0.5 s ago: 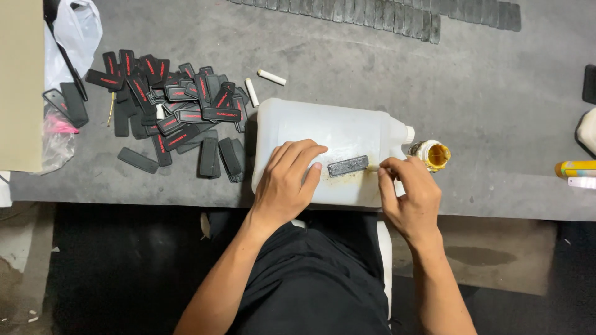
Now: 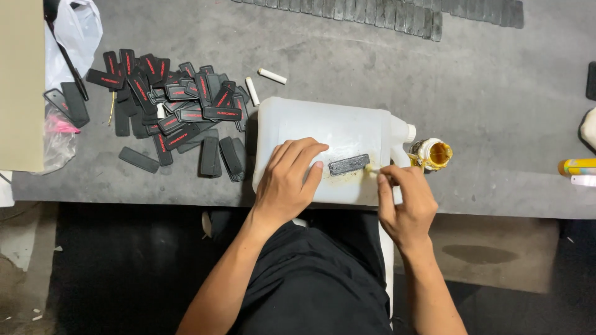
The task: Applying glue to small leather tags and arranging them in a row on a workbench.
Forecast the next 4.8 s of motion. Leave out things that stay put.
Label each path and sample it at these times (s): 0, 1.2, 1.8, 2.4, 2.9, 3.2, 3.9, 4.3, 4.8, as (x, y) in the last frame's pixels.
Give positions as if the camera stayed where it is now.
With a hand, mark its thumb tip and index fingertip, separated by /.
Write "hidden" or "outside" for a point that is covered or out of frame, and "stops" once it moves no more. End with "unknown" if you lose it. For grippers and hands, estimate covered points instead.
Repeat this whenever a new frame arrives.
black rectangular leather tag: (349, 165) (349, 165) (349, 165) (348, 166) (347, 169) (349, 174) (408, 101) (453, 38) (445, 30)
white glue applicator stick: (376, 171) (457, 167) hidden hidden hidden hidden hidden hidden hidden
left hand: (318, 160)/(327, 148) (318, 163)/(324, 148) (326, 166)/(332, 150) (338, 176)/(336, 161) (337, 178)/(337, 164) (341, 179)/(342, 157) (343, 169)/(340, 151) (324, 169)/(325, 152) (325, 166)/(323, 150)
right hand: (382, 173)/(380, 172) (458, 180)/(462, 181) (422, 185)/(428, 183) (365, 161)/(359, 150) (361, 164)/(361, 163) (367, 172)/(369, 173) (424, 101)/(421, 105) (462, 45)/(456, 45) (458, 37)/(449, 34)

